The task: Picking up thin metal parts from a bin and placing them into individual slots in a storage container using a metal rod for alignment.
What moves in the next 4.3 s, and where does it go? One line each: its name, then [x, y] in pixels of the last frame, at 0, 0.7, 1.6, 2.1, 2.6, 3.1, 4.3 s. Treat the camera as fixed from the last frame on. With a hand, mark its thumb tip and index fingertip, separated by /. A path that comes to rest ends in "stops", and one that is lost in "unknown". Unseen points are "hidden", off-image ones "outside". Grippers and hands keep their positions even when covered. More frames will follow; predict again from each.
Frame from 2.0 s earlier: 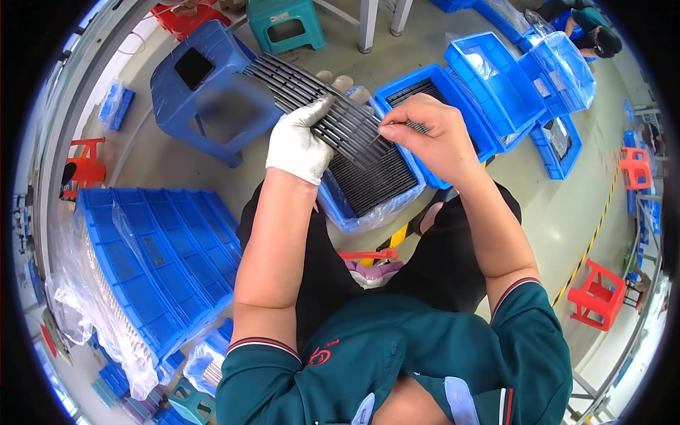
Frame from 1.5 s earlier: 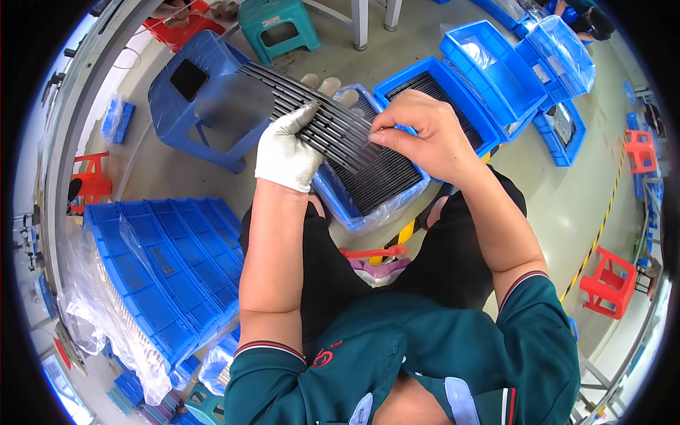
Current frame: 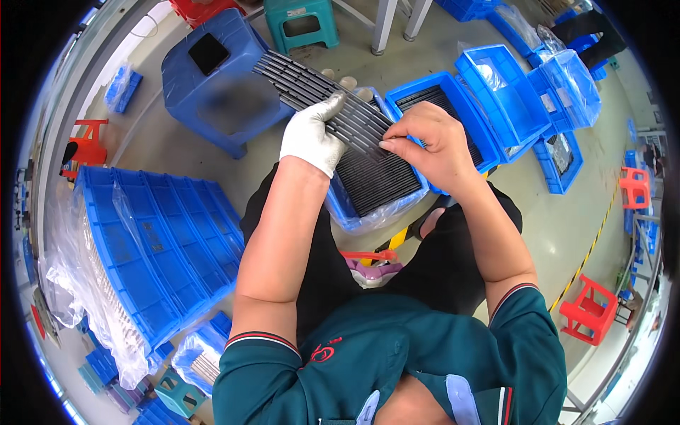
bundle of long thin dark metal parts: [325, 103] [325, 100] [326, 98] [327, 98] [334, 105] [348, 150] hidden
small thin metal alignment rod: [412, 140] [413, 142] [415, 138] [413, 138] [424, 126] [467, 113] [480, 146]
left hand: [334, 94]/[329, 75] [343, 93]/[334, 74] [343, 96]/[340, 76] [340, 96]/[338, 76] [344, 100]/[343, 83] [367, 165]/[367, 166] [376, 172]/[373, 155]
right hand: [390, 145]/[394, 137] [392, 143]/[396, 138] [390, 139]/[390, 132] [384, 142]/[390, 137] [397, 131]/[400, 126] [441, 109]/[444, 104] [483, 151]/[488, 140]

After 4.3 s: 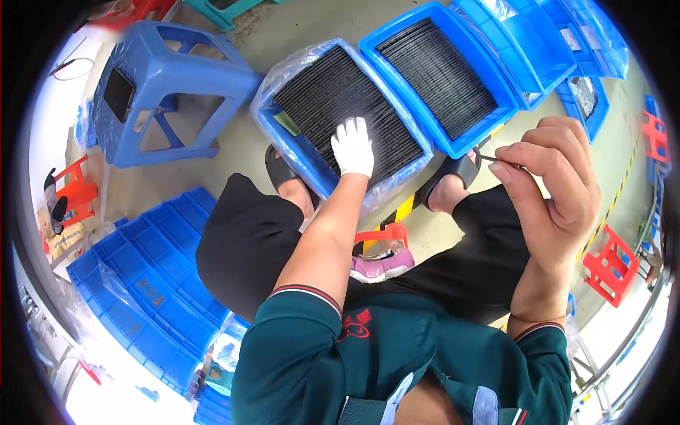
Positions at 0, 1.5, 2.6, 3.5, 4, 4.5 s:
small thin metal alignment rod: [499, 160] hidden [487, 164] [498, 152] [617, 218] [522, 241]
left hand: [365, 138]/[357, 119] [364, 139]/[364, 130] [362, 143]/[347, 119] [371, 141]/[370, 129] [333, 146]/[319, 150] [339, 122]/[319, 119]

